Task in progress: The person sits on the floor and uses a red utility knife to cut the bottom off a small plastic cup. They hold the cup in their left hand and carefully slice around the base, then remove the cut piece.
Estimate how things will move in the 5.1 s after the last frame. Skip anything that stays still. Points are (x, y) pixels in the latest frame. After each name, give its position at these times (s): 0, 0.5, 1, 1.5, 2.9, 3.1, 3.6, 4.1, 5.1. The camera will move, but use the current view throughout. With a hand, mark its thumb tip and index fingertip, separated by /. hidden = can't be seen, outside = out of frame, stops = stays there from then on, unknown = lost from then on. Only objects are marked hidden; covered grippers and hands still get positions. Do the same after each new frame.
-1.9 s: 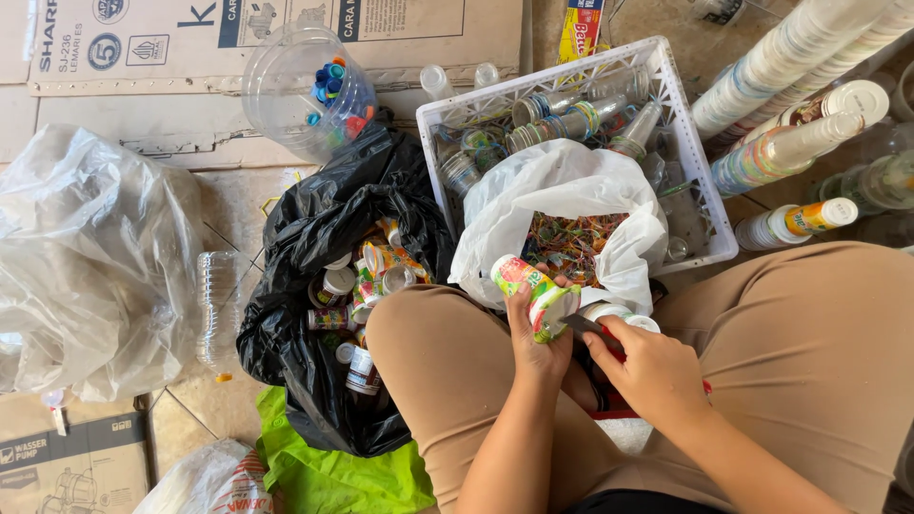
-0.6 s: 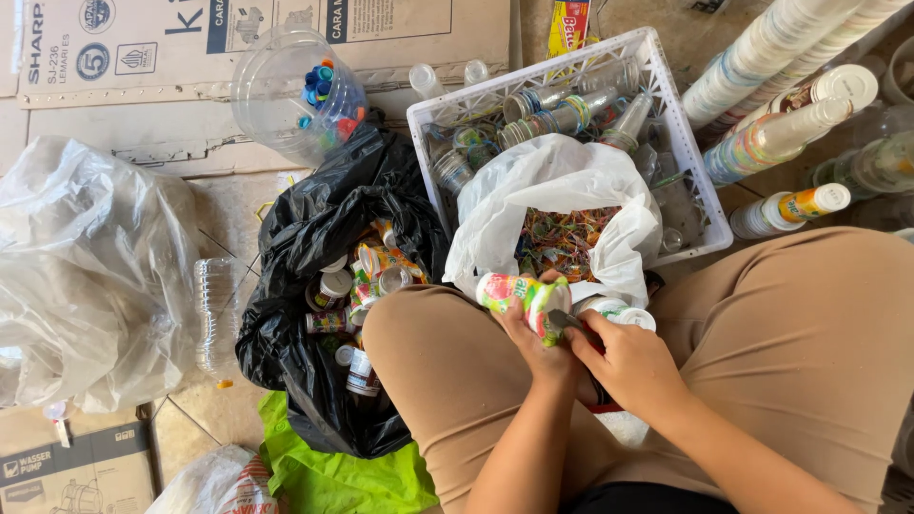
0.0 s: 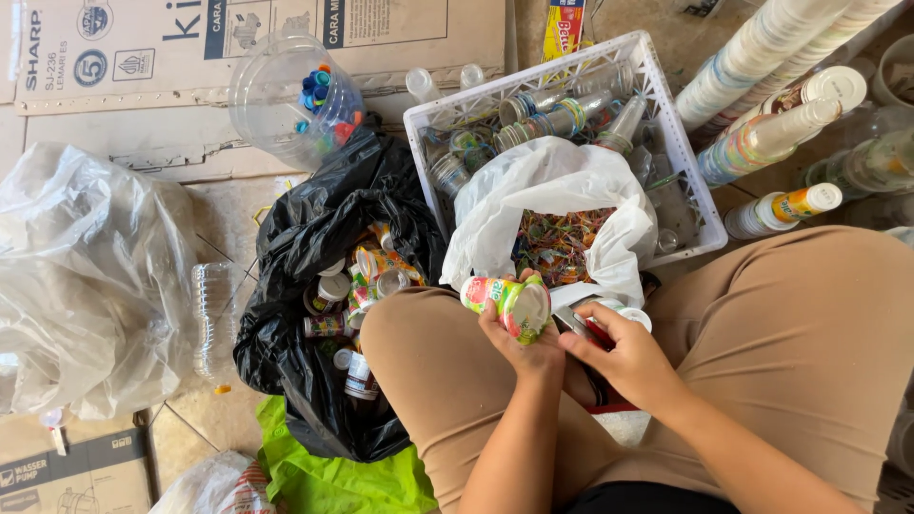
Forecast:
small plastic cup with colorful fruit label: (504, 303) (499, 301) (514, 289) (520, 282) (515, 300) (514, 305) (520, 309) (523, 304) (530, 283)
red utility knife: (596, 340) (592, 350) (622, 246) (625, 250) (636, 343) (631, 344) (633, 355) (625, 358) (630, 324)
left hand: (486, 302)/(507, 284) (497, 298)/(468, 293) (479, 281)/(508, 273) (488, 272)/(512, 258) (517, 297)/(514, 274) (513, 299)/(514, 277) (518, 296)/(519, 286) (531, 307)/(524, 279) (512, 282)/(497, 270)
right hand: (568, 340)/(568, 323) (562, 348)/(561, 342) (594, 255)/(605, 255) (604, 255)/(610, 241) (593, 326)/(602, 305) (591, 328)/(597, 305) (571, 336)/(586, 317) (575, 348)/(590, 342) (601, 325)/(606, 305)

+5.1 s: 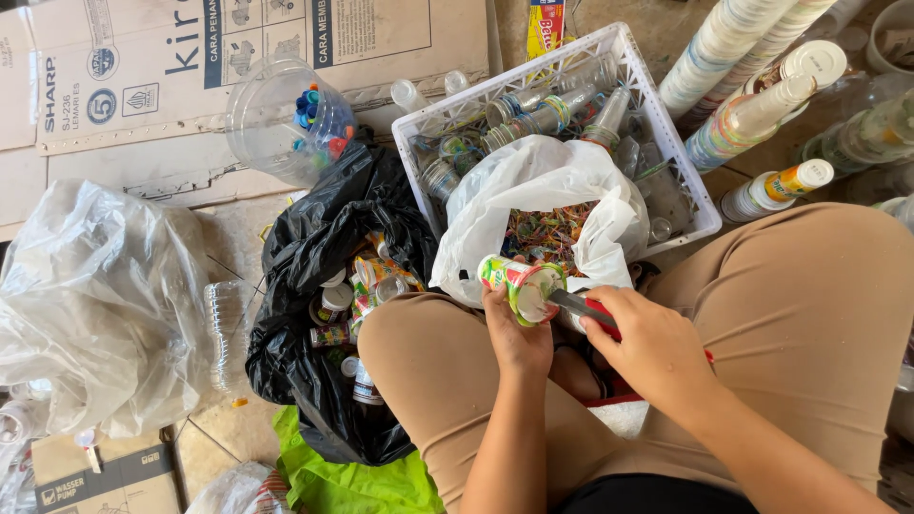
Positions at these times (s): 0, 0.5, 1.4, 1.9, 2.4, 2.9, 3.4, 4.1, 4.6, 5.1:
small plastic cup with colorful fruit label: (520, 284) (521, 296) (507, 293) (496, 290) (519, 241) (501, 232) (542, 228) (539, 236) (508, 243) (538, 242)
red utility knife: (617, 320) (619, 334) (590, 305) (612, 339) (606, 228) (625, 249) (596, 240) (595, 248) (612, 221) (586, 236)
left hand: (500, 284)/(488, 272) (509, 285)/(497, 280) (496, 282)/(478, 284) (486, 283)/(462, 296) (544, 241)/(468, 217) (465, 227)/(489, 222) (513, 223)/(524, 224) (525, 218)/(510, 219) (488, 221)/(483, 226) (522, 219)/(521, 226)
right hand: (589, 322)/(593, 301) (579, 324)/(583, 311) (551, 321)/(563, 300) (573, 325)/(581, 331) (579, 237)/(586, 234) (595, 238)/(584, 224) (570, 247)/(587, 250) (572, 254)/(589, 259) (593, 233)/(593, 229) (562, 246)/(578, 225)

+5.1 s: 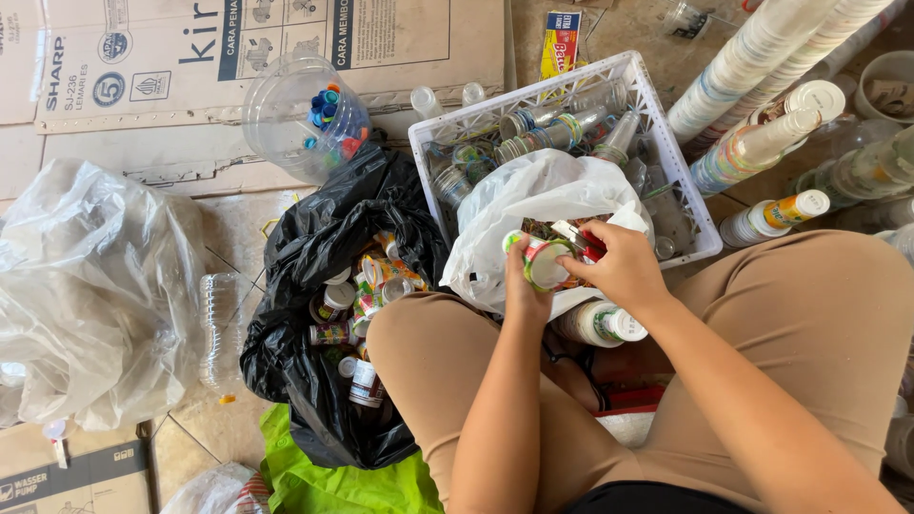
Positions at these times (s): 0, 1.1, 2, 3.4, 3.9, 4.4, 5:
small plastic cup with colorful fruit label: (537, 257) (534, 255) (566, 283) (543, 299) (535, 294) (542, 276) (545, 257)
red utility knife: (588, 253) (610, 266) (685, 327) (632, 349) (638, 369) (629, 297) (655, 270)
left hand: (524, 233)/(521, 240) (532, 250)/(497, 243) (537, 267)/(576, 256) (528, 282)/(541, 273) (513, 280)/(539, 269) (537, 265)/(557, 246) (527, 244)/(532, 242)
right hand: (564, 260)/(580, 242) (583, 250)/(579, 254) (656, 330)/(661, 303) (612, 348)/(607, 338) (616, 337)/(596, 332) (592, 300)/(623, 316) (629, 278)/(647, 288)

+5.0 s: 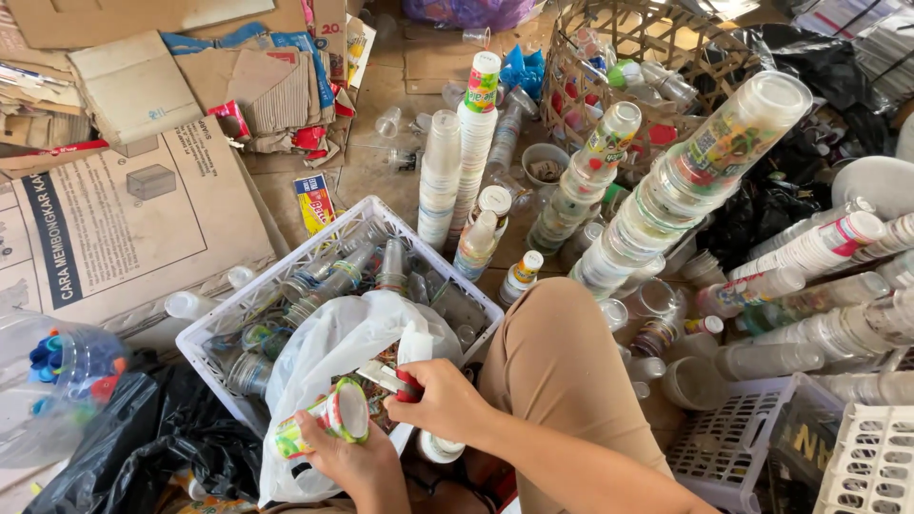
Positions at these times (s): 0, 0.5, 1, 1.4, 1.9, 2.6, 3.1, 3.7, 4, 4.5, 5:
small plastic cup with colorful fruit label: (323, 420) (347, 394) (346, 393) (363, 388) (369, 367) (356, 381) (355, 385) (363, 389) (365, 389) (359, 390) (356, 394)
red utility knife: (410, 387) (420, 377) (415, 375) (447, 379) (464, 370) (453, 380) (457, 384) stops
left hand: (296, 419)/(307, 411) (320, 395)/(334, 375) (318, 397)/(338, 364) (332, 396)/(362, 367) (350, 379)/(368, 348) (341, 393)/(341, 369) (330, 402)/(343, 374) (346, 400)/(346, 377) (349, 398)/(344, 375) (349, 400)/(335, 381) (342, 401)/(334, 385)
right hand: (392, 405)/(412, 405) (414, 391)/(408, 365) (397, 392)/(396, 364) (443, 356)/(422, 364) (440, 389)/(424, 367) (431, 403)/(419, 374) stops

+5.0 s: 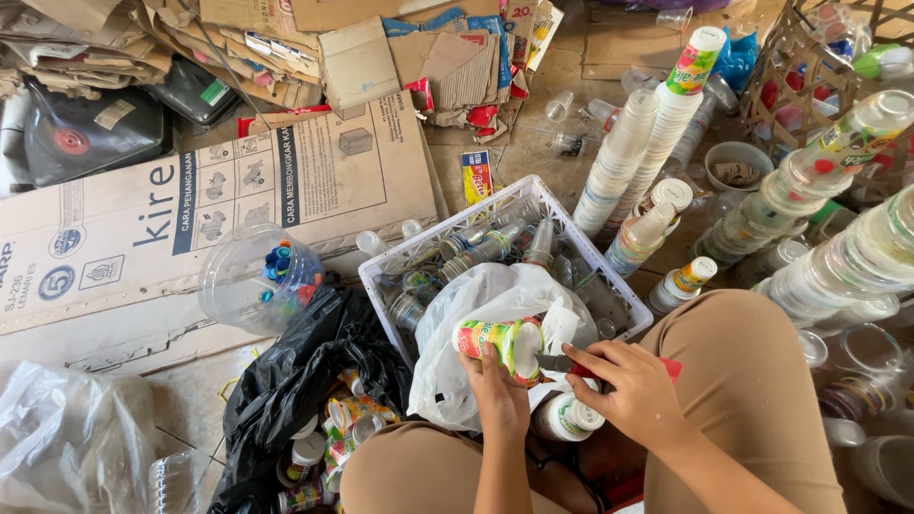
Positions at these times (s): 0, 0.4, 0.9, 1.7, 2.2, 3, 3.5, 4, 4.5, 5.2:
small plastic cup with colorful fruit label: (498, 346) (502, 346) (505, 344) (532, 348) (517, 350) (516, 342) (504, 329) (504, 337) (496, 335) (493, 337)
red utility knife: (600, 368) (601, 366) (604, 361) (593, 373) (612, 344) (603, 357) (600, 410) (591, 412) (586, 404) (587, 413)
left hand: (487, 347)/(480, 333) (495, 346)/(483, 330) (489, 341)/(489, 328) (511, 332)/(510, 332) (497, 335)/(499, 326) (537, 352)/(529, 331) (507, 352)/(503, 315) (511, 361)/(504, 320) (502, 361)/(494, 321) (501, 361)/(486, 326)
right hand: (570, 378)/(566, 348) (571, 375)/(566, 347) (574, 370)/(571, 339) (569, 381)/(564, 374) (580, 336)/(575, 340) (563, 357)/(564, 351) (581, 362)/(568, 376) (566, 371)/(560, 385) (564, 369)/(557, 376) (566, 372)/(551, 383)

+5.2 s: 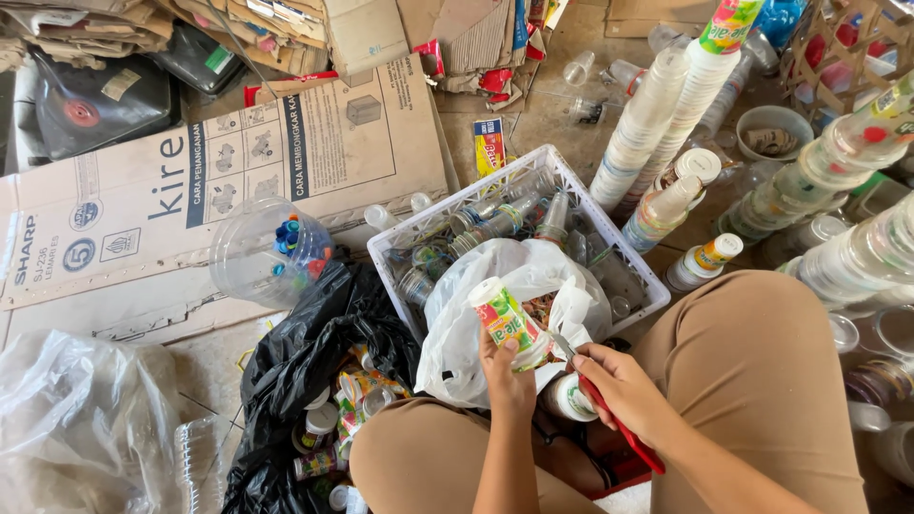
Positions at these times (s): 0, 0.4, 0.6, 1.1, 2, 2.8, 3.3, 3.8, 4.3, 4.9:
small plastic cup with colorful fruit label: (507, 321) (519, 324) (515, 324) (524, 323) (519, 325) (519, 321) (521, 321) (532, 315) (524, 316) (522, 318)
red utility knife: (604, 403) (605, 400) (604, 402) (609, 401) (617, 401) (615, 405) (612, 388) (628, 391) (622, 386) (618, 392)
left hand: (515, 347)/(499, 309) (526, 349)/(514, 308) (524, 347)/(508, 307) (533, 346)/(510, 313) (529, 346)/(507, 309) (528, 342)/(501, 311) (535, 335)/(507, 312) (542, 335)/(529, 315) (540, 335)/(515, 313) (540, 340)/(508, 308)
right hand: (582, 360)/(567, 370) (582, 356)/(571, 370) (580, 361)/(570, 375) (585, 354)/(571, 362) (585, 360)/(571, 355) (583, 363)/(568, 360) (582, 352)/(572, 345) (595, 341)/(581, 345) (594, 338)/(579, 338) (589, 352)/(575, 347)

